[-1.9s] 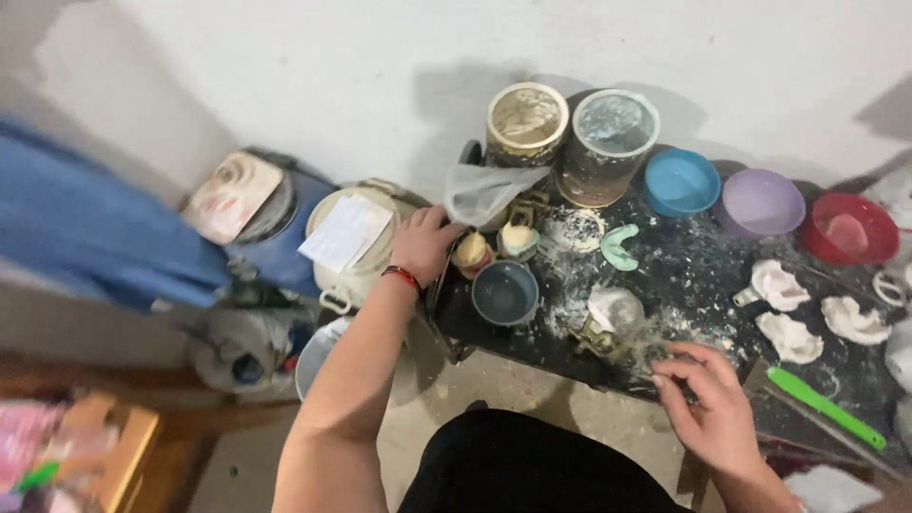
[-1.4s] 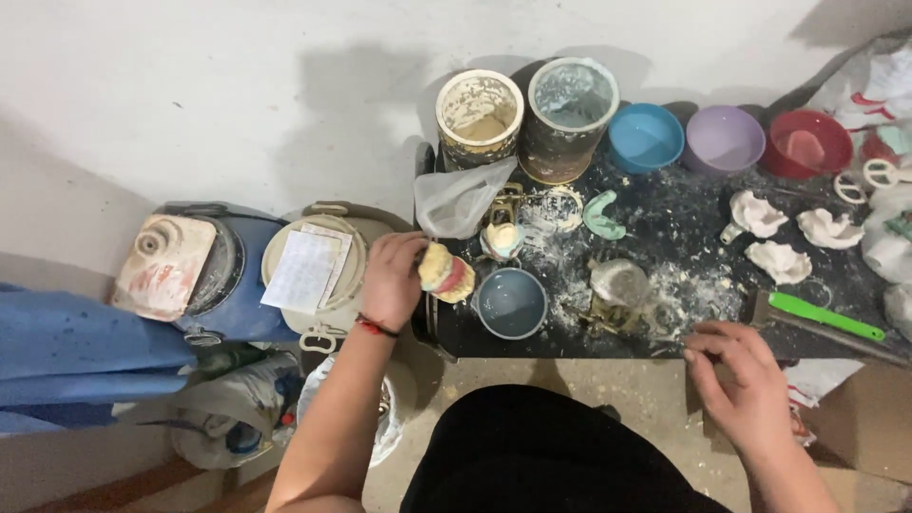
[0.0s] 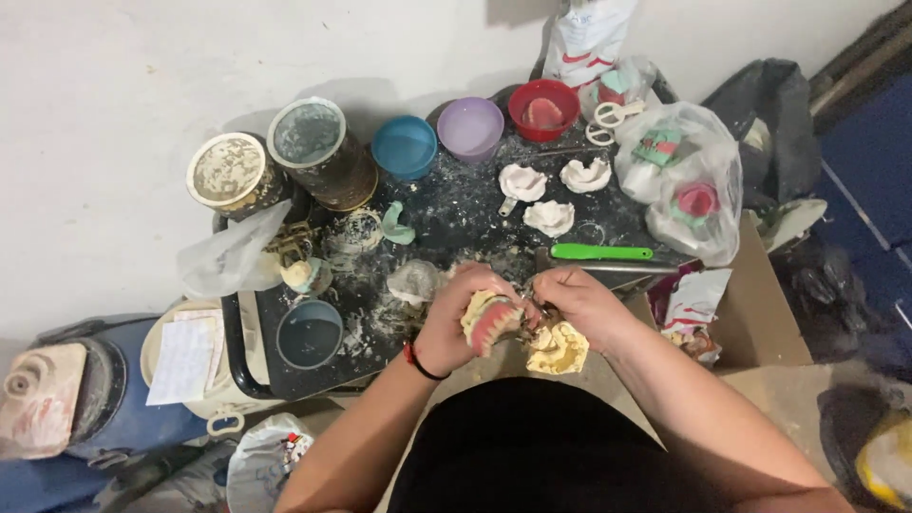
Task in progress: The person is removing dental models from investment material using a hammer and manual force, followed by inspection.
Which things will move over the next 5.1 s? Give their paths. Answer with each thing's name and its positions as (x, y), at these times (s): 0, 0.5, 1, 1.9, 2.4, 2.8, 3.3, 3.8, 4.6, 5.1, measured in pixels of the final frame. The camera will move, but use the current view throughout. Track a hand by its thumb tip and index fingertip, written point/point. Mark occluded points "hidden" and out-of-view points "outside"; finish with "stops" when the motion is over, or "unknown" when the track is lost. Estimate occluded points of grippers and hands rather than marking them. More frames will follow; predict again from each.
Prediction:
yellow plaster dental cast: (557, 351) (541, 355) (532, 374) (489, 270) stops
pink wax denture on green plaster base: (492, 321) (487, 353) (462, 378) (467, 291) (536, 313) (511, 297) (532, 289) (762, 297) outside outside
metal hammer: (598, 265) (598, 265) (598, 265) (598, 265) (598, 265) (588, 261) (635, 291) (835, 350) outside outside
silver articulator upper arm with ring: (529, 316) (513, 320) (484, 328) (499, 310) (556, 290) (519, 293) (544, 273) (772, 312) outside outside
silver articulator lower frame: (543, 319) (527, 326) (507, 338) (498, 235) stops
left hand: (520, 316)/(511, 292) (509, 340)/(498, 312) (488, 363)/(473, 336) (492, 322)/(459, 271) (540, 333)/(536, 285) (540, 323)/(509, 289) (559, 310)/(531, 280) (724, 295)/(756, 283) outside outside
right hand: (526, 280)/(538, 307) (512, 273)/(505, 320) (492, 279)/(511, 331) (519, 289)/(497, 274) (558, 301)/(550, 292) (610, 270)/(607, 254) (647, 327)/(649, 307) (869, 384)/(841, 398) outside outside

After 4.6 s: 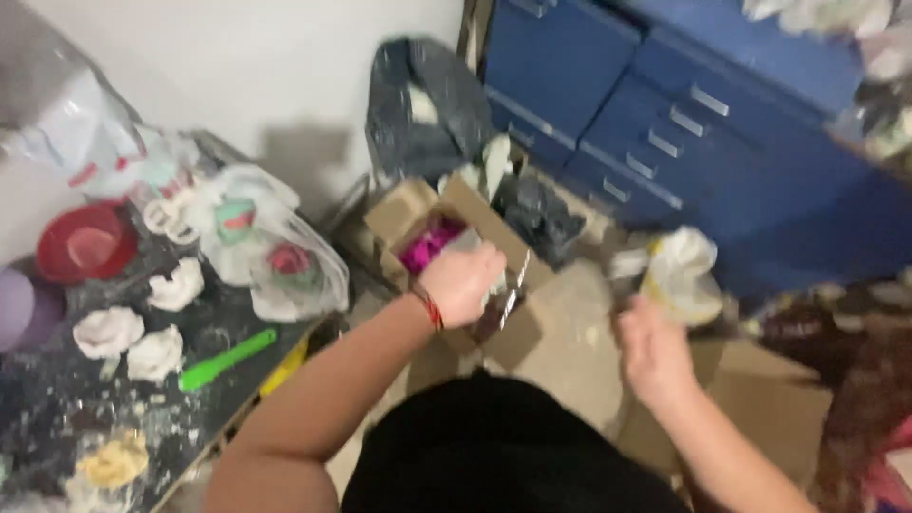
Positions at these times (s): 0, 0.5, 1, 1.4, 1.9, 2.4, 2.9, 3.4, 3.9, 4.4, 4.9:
pink wax denture on green plaster base: (497, 282) (516, 271) (501, 268) (452, 242) (310, 338) outside outside outside stops
metal hammer: (627, 282) (635, 269) (573, 228) (578, 217) (526, 236) (441, 305) (443, 312) (486, 303) (514, 265) (545, 220) (526, 222)
silver articulator upper arm with ring: (514, 291) (523, 285) (531, 275) (530, 251) (487, 281) (423, 318) (426, 333) (448, 321) (473, 269) (474, 259) (469, 255)
left hand: (477, 279)/(488, 265) (494, 269)/(507, 256) (502, 284)/(513, 248) (478, 266)/(470, 218) (309, 395)/(308, 314) outside outside (183, 499)/(134, 470) (461, 260)/(466, 252) (469, 248)/(466, 230) (463, 249)/(454, 228)
right hand: (621, 309)/(609, 318) (635, 301)/(622, 318) (539, 263)/(556, 257) (548, 245)/(563, 242) (492, 275)/(506, 272) (409, 322)/(420, 322) (412, 346)/(422, 338) (445, 336)/(461, 323) (490, 277)/(500, 289) (543, 244)/(531, 254) (537, 236)/(525, 254)

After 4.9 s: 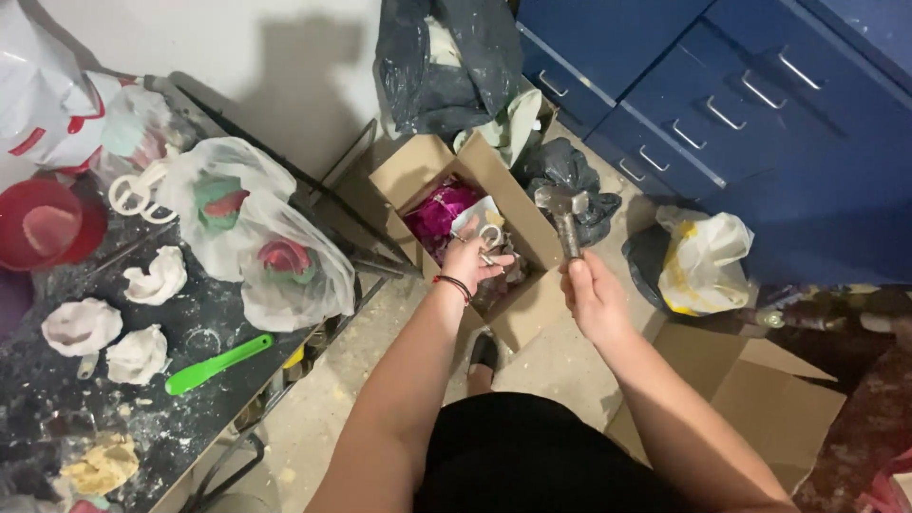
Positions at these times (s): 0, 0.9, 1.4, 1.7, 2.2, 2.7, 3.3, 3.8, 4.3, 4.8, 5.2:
yellow plaster dental cast: (103, 466) (103, 466) (103, 466) (103, 466) (238, 367) (440, 303) (503, 276) (527, 241) (525, 263) (514, 253) (512, 250)
metal hammer: (567, 232) (225, 369) (6, 409) (14, 392) (222, 355) (563, 320) (696, 304) (668, 267) (697, 268) (621, 233) (629, 231)
silver articulator upper arm with ring: (490, 245) (209, 392) (188, 408) (199, 393) stops
silver articulator lower frame: (74, 432) (74, 432) (74, 432) (73, 428) (236, 389) (479, 312) (546, 290) (573, 241) (569, 264) (561, 256) (560, 255)
left hand: (487, 245)/(478, 217) (179, 441)/(187, 419) (134, 462)/(125, 433) (128, 498)/(86, 496) (219, 420)/(168, 392) (420, 340)/(417, 305) (496, 315)/(496, 269) (513, 281)/(516, 238) (516, 294)/(517, 244) (528, 290)/(514, 233) (523, 279)/(511, 232)
right hand: (580, 256)/(562, 272) (248, 409)/(268, 409) (51, 437)/(62, 425) (58, 431)/(69, 412) (220, 418)/(254, 405) (582, 375)/(572, 367) (666, 343)/(644, 342) (654, 317)/(647, 331) (662, 308)/(650, 323) (579, 267)/(596, 270) (586, 258)/(599, 265)

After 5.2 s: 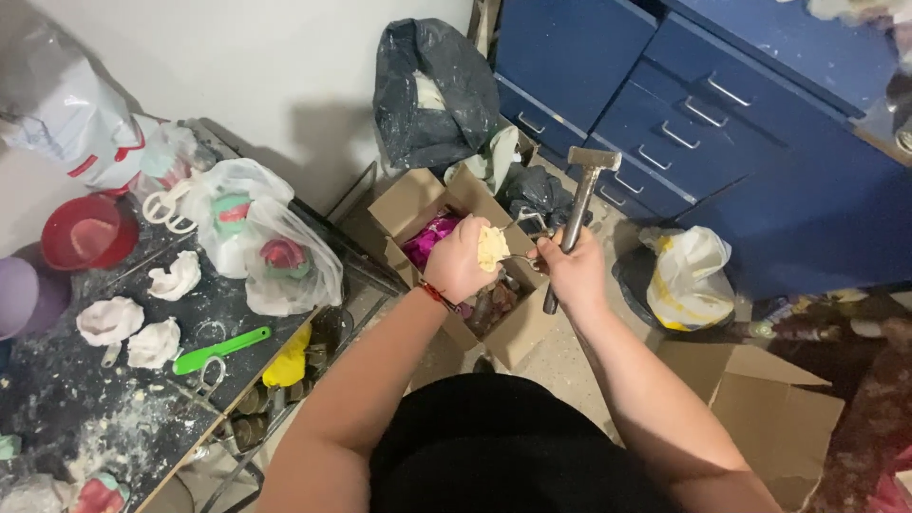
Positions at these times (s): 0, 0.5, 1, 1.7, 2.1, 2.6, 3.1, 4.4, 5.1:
yellow plaster dental cast: (490, 248) (496, 240) (464, 222) (515, 288) (428, 316) outside outside outside outside
metal hammer: (577, 211) (596, 208) (633, 237) (594, 223) (566, 223) (141, 385) (121, 383) (229, 341) (229, 341)
silver articulator lower frame: (527, 242) (539, 238) (565, 244) (542, 247) (531, 254) (156, 456) (143, 432) (170, 406) (170, 406)
left hand: (497, 268)/(484, 225) (513, 265)/(492, 218) (489, 233)/(460, 208) (516, 309)/(516, 264) (448, 346)/(422, 297) outside/(163, 507) outside outside outside
right hand: (545, 238)/(555, 242) (560, 228)/(566, 233) (592, 244)/(598, 247) (558, 248)/(566, 254) (539, 257)/(553, 255) (152, 435)/(160, 421) (132, 414)/(163, 405) outside outside

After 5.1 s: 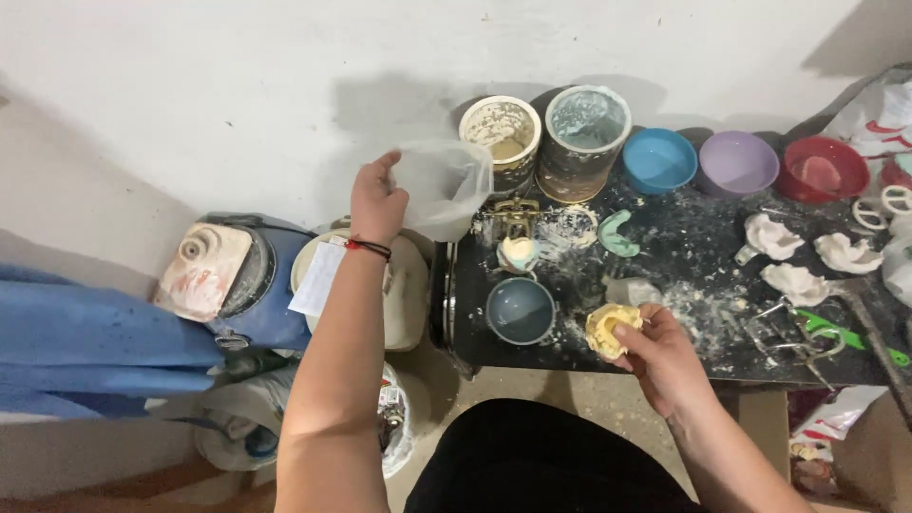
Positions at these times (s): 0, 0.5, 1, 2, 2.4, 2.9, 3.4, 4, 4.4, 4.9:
yellow plaster dental cast: (613, 331) (505, 282) (679, 334) hidden hidden hidden hidden hidden hidden hidden
small translucent plastic bag: (439, 185) (489, 258) (729, 353) outside outside outside outside hidden outside hidden
left hand: (398, 194)/(400, 155) (456, 233)/(512, 207) (674, 314)/(702, 333) outside outside outside outside outside outside outside
right hand: (615, 325)/(630, 313) (502, 294)/(497, 265) (687, 358)/(689, 345) outside outside outside outside unknown

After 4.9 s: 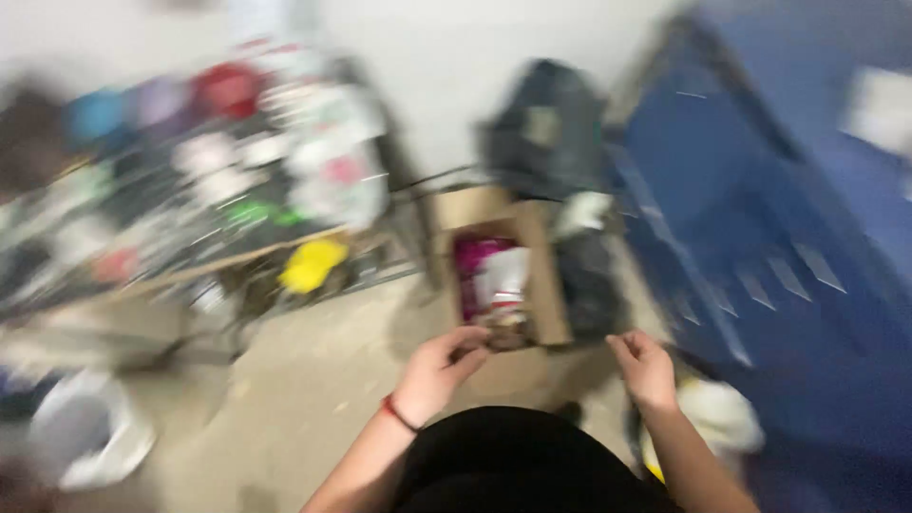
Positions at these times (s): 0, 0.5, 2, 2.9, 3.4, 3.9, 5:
metal hammer: (273, 223) (273, 223) (273, 223) (273, 223) (273, 223) (273, 223) (252, 213)
pink and green dental model on brass articulator arm: hidden outside outside outside outside outside (22, 238)
left hand: (483, 356)/(486, 338) outside outside outside outside outside (112, 271)/(111, 234)
right hand: (620, 337)/(620, 349) (337, 342)/(332, 326) outside/(12, 188) outside outside outside (241, 249)/(266, 245)

